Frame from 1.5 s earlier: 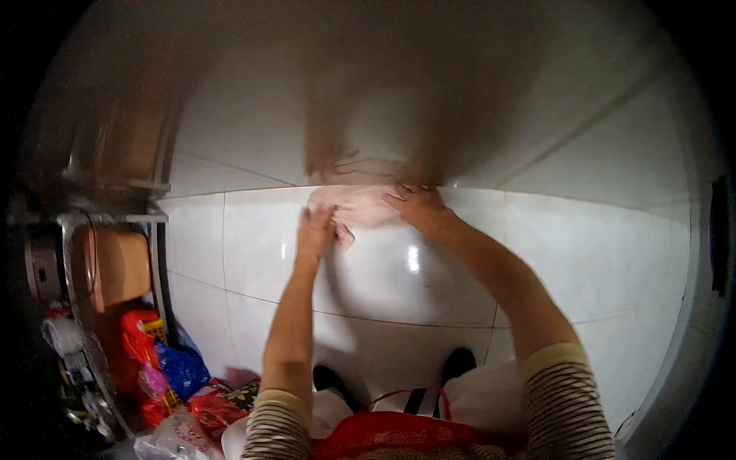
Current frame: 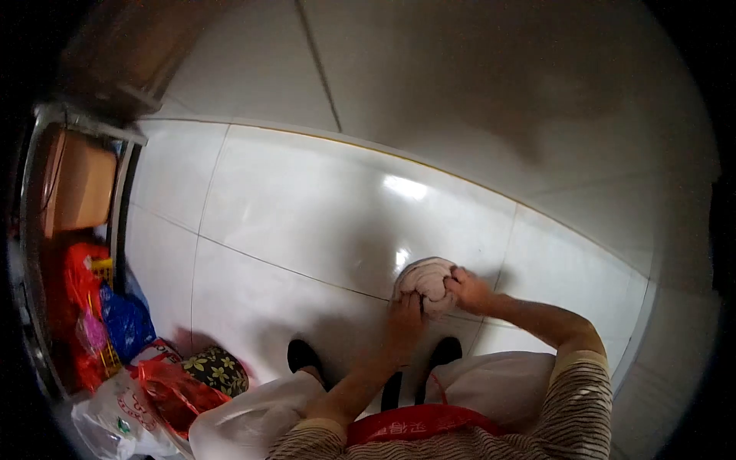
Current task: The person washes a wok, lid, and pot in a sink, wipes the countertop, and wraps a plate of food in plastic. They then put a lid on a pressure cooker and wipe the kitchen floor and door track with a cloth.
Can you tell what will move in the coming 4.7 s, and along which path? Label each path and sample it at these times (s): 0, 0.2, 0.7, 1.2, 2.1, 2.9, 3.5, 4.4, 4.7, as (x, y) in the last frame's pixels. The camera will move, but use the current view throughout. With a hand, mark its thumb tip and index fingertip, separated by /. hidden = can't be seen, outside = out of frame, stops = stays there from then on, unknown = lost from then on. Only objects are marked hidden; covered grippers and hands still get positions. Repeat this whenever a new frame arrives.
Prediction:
pink cleaning cloth: (428, 283) (452, 254) (390, 168) (442, 294) (508, 299) (505, 328) (503, 318) (517, 392) (480, 446)
left hand: (422, 308)/(420, 292) (410, 260)/(410, 248) (365, 164)/(364, 144) (436, 314)/(429, 291) (495, 318)/(509, 292) (486, 335)/(498, 331) (490, 346)/(503, 329) (509, 392)/(512, 393) (480, 441)/(478, 446)
right hand: (457, 296)/(444, 281) (488, 270)/(478, 248) (418, 190)/(408, 165) (440, 320)/(455, 301) (495, 309)/(514, 301) (493, 338)/(506, 334) (477, 333)/(486, 314) (506, 397)/(520, 394) (474, 440)/(479, 448)

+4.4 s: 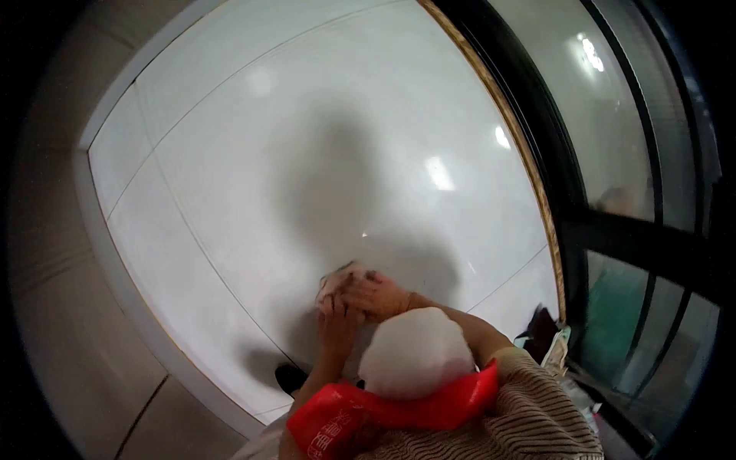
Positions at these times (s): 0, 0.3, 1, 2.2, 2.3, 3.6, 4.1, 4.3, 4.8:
pink cleaning cloth: (343, 284) (452, 236) (469, 276) (458, 276) (479, 324) (502, 232) (562, 178) (550, 183) (489, 63)
left hand: (355, 308)/(351, 294) (443, 258)/(453, 247) (450, 297)/(464, 284) (447, 294)/(450, 283) (482, 336)/(487, 324) (487, 230)/(513, 223) (559, 177)/(571, 175) (547, 175)/(561, 172) (479, 55)/(499, 57)
right hand: (363, 311)/(344, 297) (446, 260)/(455, 235) (457, 304)/(468, 282) (451, 309)/(461, 288) (460, 345)/(471, 329) (500, 248)/(513, 223) (558, 192)/(572, 185) (551, 190)/(559, 188) (492, 72)/(503, 72)

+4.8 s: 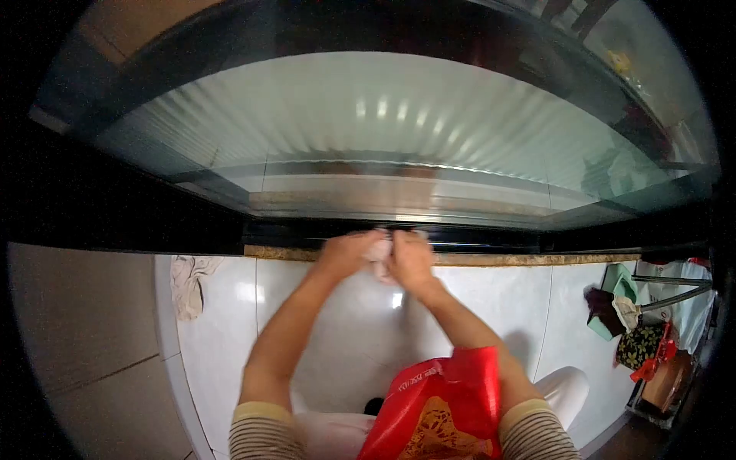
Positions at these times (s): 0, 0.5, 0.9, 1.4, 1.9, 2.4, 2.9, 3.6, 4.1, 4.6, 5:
pink cleaning cloth: (381, 253) (312, 259) (360, 265) (367, 273) (354, 294) (412, 251) (359, 239) (377, 241) (427, 240) (345, 233) (371, 241)
black-framed sliding glass door: (391, 115) (391, 115) (484, 89) (522, 127) (576, 145) (624, 208) (624, 208) (624, 208) (611, 203) (628, 191) (668, 202)
left hand: (368, 262)/(379, 235) (215, 231)/(177, 215) (160, 159)/(161, 183) (243, 152)/(209, 185) (395, 238)/(354, 214) (394, 247)/(392, 230) (334, 243)/(338, 222) (356, 238)/(360, 224) (404, 234)/(406, 221) (307, 222)/(295, 210) (336, 227)/(331, 218)
right hand: (391, 255)/(397, 241) (333, 260)/(330, 239) (386, 259)/(383, 240) (391, 269)/(394, 252) (400, 280)/(404, 259) (421, 260)/(431, 233) (361, 248)/(353, 221) (382, 252)/(373, 226) (459, 232)/(461, 202) (462, 223)/(479, 189) (489, 225)/(500, 197)

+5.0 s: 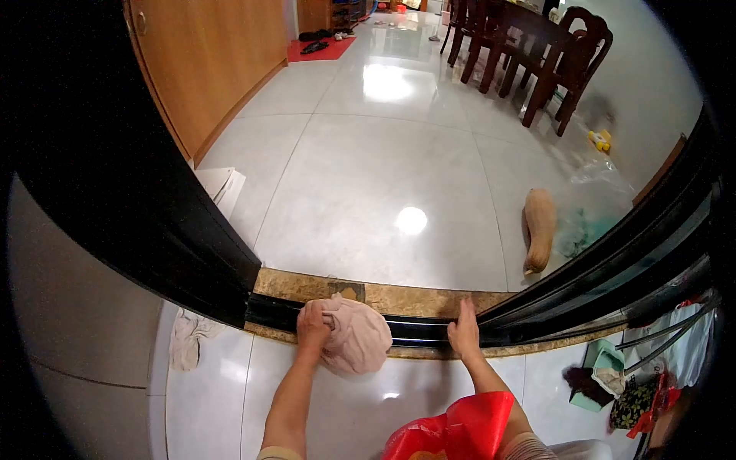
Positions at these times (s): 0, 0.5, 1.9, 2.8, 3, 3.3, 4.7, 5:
pink cleaning cloth: (352, 333) (412, 366) (421, 337) (304, 323) (313, 325) (358, 359) (438, 369) (412, 388)
black-framed sliding glass door: (621, 270) (613, 287) (613, 287) (572, 283) (582, 287) (587, 290) (617, 286) (617, 286)
left hand: (324, 319)/(321, 311) (408, 364)/(409, 348) (405, 341)/(410, 331) (277, 317)/(269, 296) (286, 308)/(285, 299) (345, 342)/(345, 331) (438, 382)/(443, 364) (405, 401)/(409, 381)
right hand: (455, 322)/(466, 298) (419, 372)/(427, 343) (436, 356)/(436, 335) (461, 319)/(461, 317) (473, 323)/(472, 318) (486, 322)/(485, 320) (452, 384)/(461, 369) (414, 400)/(422, 379)

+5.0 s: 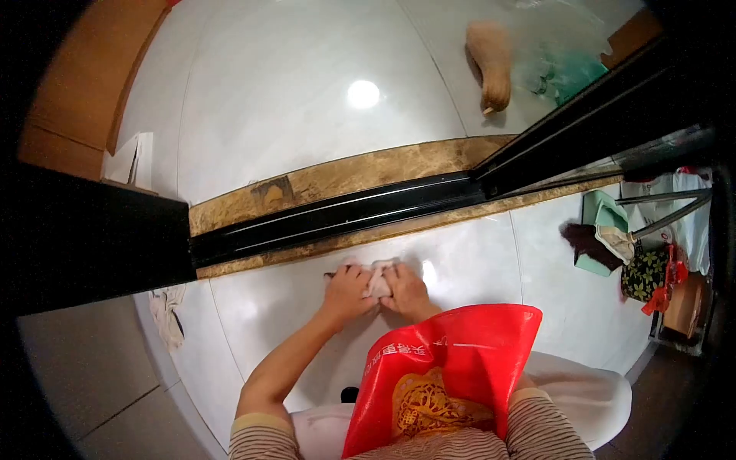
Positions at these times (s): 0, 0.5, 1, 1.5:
pink cleaning cloth: (376, 279) (421, 187) (368, 243) (440, 185)
left hand: (373, 297)/(370, 272) (422, 200)/(418, 176) (368, 265)/(359, 248) (454, 205)/(456, 177)
right hand: (383, 294)/(385, 266) (435, 200)/(448, 178) (379, 258)/(379, 237) (465, 212)/(476, 191)

